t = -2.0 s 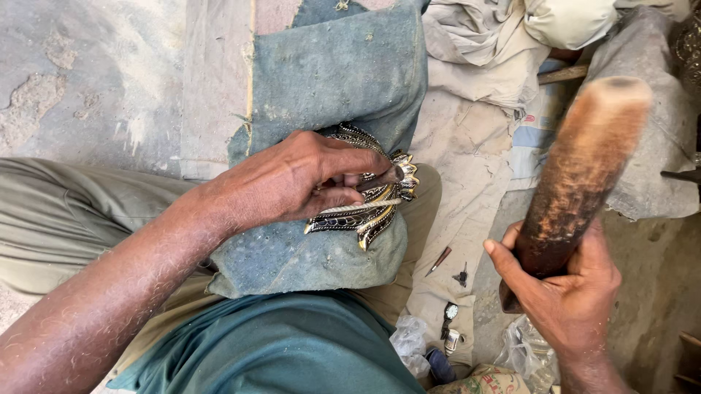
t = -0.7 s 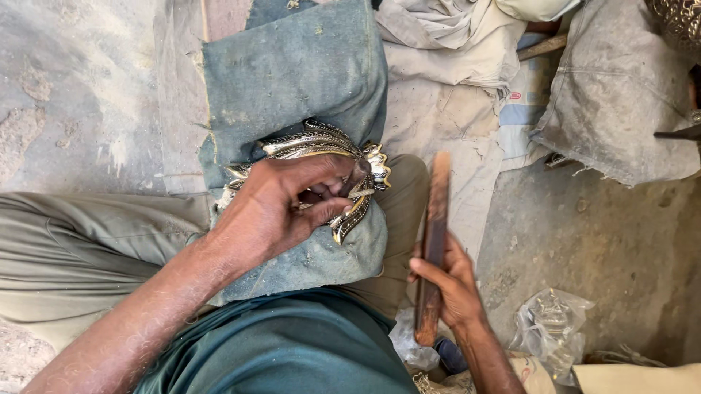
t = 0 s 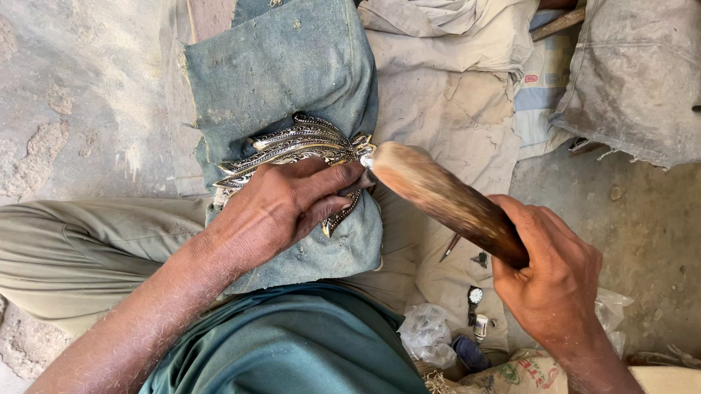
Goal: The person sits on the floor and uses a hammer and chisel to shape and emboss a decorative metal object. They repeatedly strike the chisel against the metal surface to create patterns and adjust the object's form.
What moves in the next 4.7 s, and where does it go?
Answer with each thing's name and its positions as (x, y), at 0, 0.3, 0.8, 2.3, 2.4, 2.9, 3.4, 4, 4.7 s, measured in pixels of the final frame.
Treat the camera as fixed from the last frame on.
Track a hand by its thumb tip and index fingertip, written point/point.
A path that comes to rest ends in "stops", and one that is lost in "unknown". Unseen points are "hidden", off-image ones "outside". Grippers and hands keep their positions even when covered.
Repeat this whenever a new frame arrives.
flat wooden mallet stick: (458, 208) (450, 207) (498, 190) (448, 206) (543, 187) (466, 198) (462, 201) (480, 201) (489, 206)
steel chisel: (356, 185) (352, 185) (353, 183) (348, 193) (349, 194) (350, 195) (350, 193) (351, 198) (357, 196)
left hand: (347, 207)/(358, 173) (342, 205)/(354, 170) (346, 204)/(360, 167) (342, 211)/(359, 179) (345, 212)/(362, 180) (339, 212)/(363, 185) stops
right hand: (490, 244)/(499, 200) (488, 244)/(502, 194) (488, 236)/(501, 189) (485, 228)/(492, 210) (485, 226)/(494, 211) (480, 229)/(482, 210) (475, 231)/(482, 215) stops

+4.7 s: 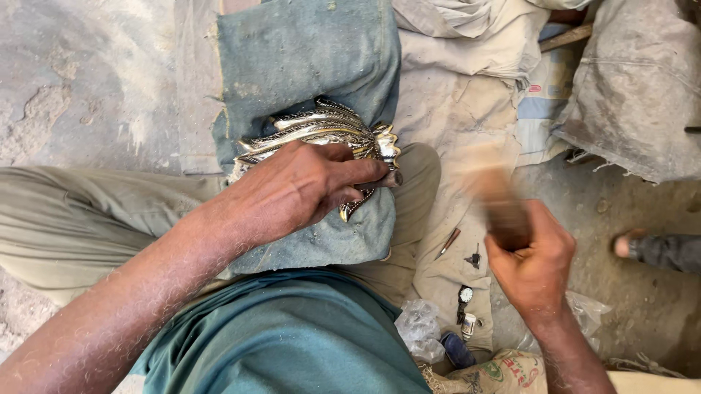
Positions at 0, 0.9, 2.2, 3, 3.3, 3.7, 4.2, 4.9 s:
flat wooden mallet stick: (498, 205) (482, 198) (465, 205) (464, 198) (502, 190) (489, 195) (514, 203) (460, 199)
steel chisel: (377, 183) (366, 183) (367, 183) (365, 181) (362, 179) stops
left hand: (358, 201)/(386, 174) (356, 201)/(378, 167) (356, 200)/(383, 173) (354, 201)/(383, 171) (349, 197)/(384, 164) (346, 195)/(380, 166) (347, 200)/(381, 174) (341, 199)/(377, 170)

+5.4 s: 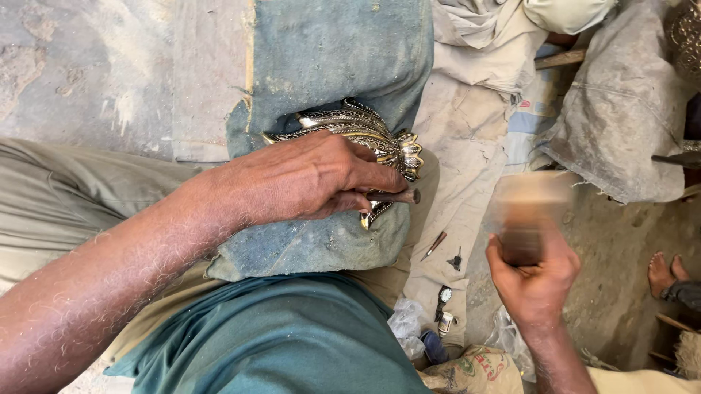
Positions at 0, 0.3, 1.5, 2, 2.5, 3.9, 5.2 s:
flat wooden mallet stick: (526, 222) (547, 217) (470, 214) (379, 292) (379, 292) (379, 292) (555, 161)
steel chisel: (390, 197) (388, 194) (327, 135) (266, 214) (305, 199) (267, 199) (409, 138)
engraved lotus-shaped metal ornament: (343, 160) (343, 160) (343, 160) (343, 160) (347, 159) (336, 160) (359, 166)
left hand: (375, 213)/(410, 188) (376, 217)/(415, 189) (340, 177)/(356, 135) (267, 225)/(272, 195) (308, 213)/(315, 185) (270, 202)/(287, 191) (403, 168)/(409, 132)
right hand: (488, 239)/(498, 226) (487, 237)/(499, 225) (441, 244)/(456, 232) (412, 222)/(421, 204) (382, 194)/(394, 172) (413, 198)/(421, 183) (475, 215)/(505, 169)

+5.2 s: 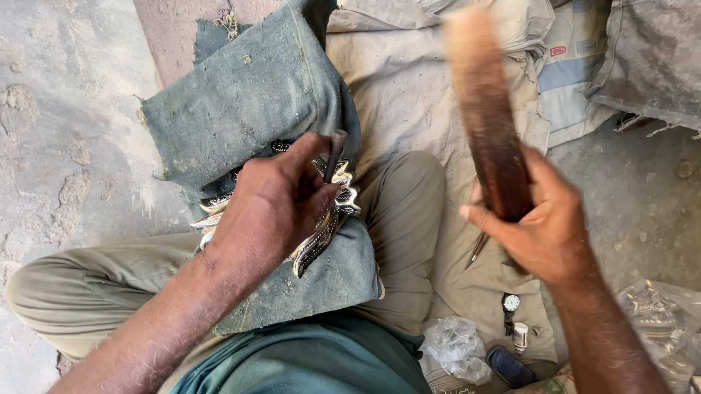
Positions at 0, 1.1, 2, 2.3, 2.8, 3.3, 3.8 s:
flat wooden mallet stick: (491, 137) (507, 119) (509, 128) (450, 160) (457, 138) (537, 156) (512, 186)
steel chisel: (333, 159) (336, 159) (336, 164) (335, 165) (333, 166) (345, 180) (356, 189)
left hand: (337, 193)/(331, 153) (331, 197)/(331, 152) (331, 200)/(334, 158) (331, 200)/(332, 159) (334, 201)/(335, 158) (339, 211)/(346, 169) (345, 221)/(357, 182)
right hand: (469, 211)/(492, 144) (490, 189)/(482, 135) (489, 189)/(491, 138) (488, 197)/(483, 146) (483, 195)/(490, 136) (491, 209)/(508, 163) (468, 234)/(477, 209)

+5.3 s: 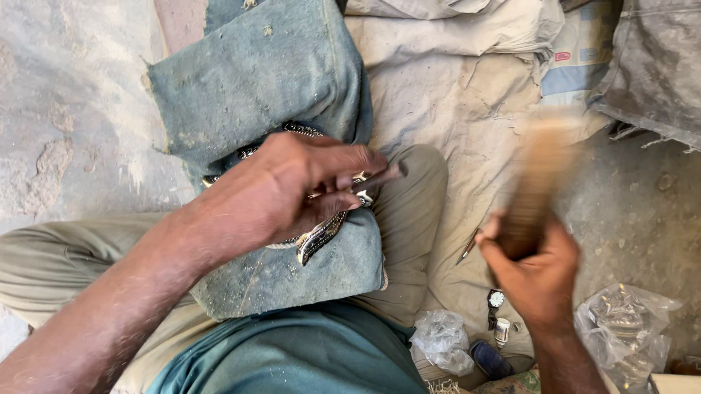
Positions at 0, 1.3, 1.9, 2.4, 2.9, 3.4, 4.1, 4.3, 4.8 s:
flat wooden mallet stick: (531, 197) (490, 205) (519, 200) (611, 206) (600, 208) (569, 188) (570, 199) (530, 210) (570, 219)
steel chisel: (378, 180) (368, 191) (366, 193) (371, 180) (347, 186) (358, 190) (355, 196) stops
left hand: (358, 198)/(387, 161) (355, 219)/(381, 180) (351, 223)/(383, 185) (353, 217)/(374, 174) (342, 215)/(355, 176) (341, 218)/(368, 171) (334, 222)/(368, 186) (335, 225)/(368, 186) (335, 230)/(372, 193)
right hand: (486, 235)/(502, 216) (483, 236)/(487, 211) (483, 237)/(492, 212) (499, 232)/(525, 210) (516, 229)/(548, 199) (479, 259)/(500, 234) (478, 256)/(494, 244) (484, 258)/(502, 251) (483, 271)/(502, 253)

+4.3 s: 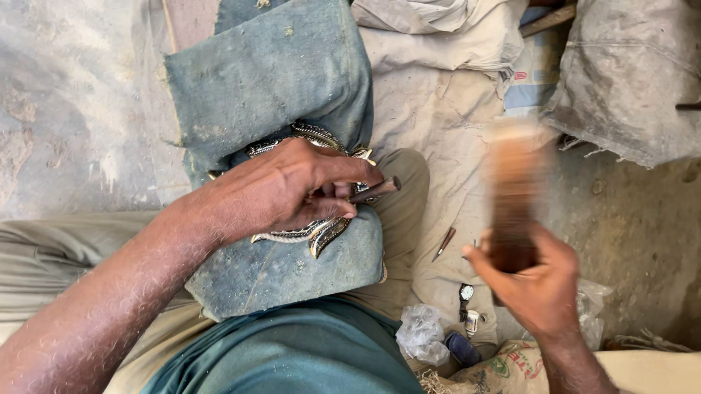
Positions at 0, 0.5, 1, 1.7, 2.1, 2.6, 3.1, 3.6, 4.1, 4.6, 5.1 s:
flat wooden mallet stick: (515, 208) (549, 216) (482, 216) (526, 134) (462, 160) (478, 132) (528, 134) (526, 169) (455, 187) (503, 176) (441, 195)
steel chisel: (373, 193) (377, 197) (369, 175) (370, 153) (361, 147) (363, 149) (368, 151) (381, 163) (389, 167) stops
left hand: (357, 219)/(389, 183) (359, 223)/(393, 189) (365, 204)/(369, 179) (367, 180)/(364, 152) (361, 176)/(359, 148) (362, 179)/(360, 153) (363, 180)/(365, 150) (376, 192)/(389, 150) (372, 195)/(384, 160) stops
right hand: (476, 251)/(491, 244) (476, 262)/(492, 246) (443, 248)/(456, 236) (499, 201)/(524, 161) (497, 181)/(501, 146) (490, 189)/(507, 144) (490, 190)/(507, 148) (470, 217)/(488, 192) (468, 221)/(474, 200) (463, 226)/(470, 206) (456, 235)/(462, 202)

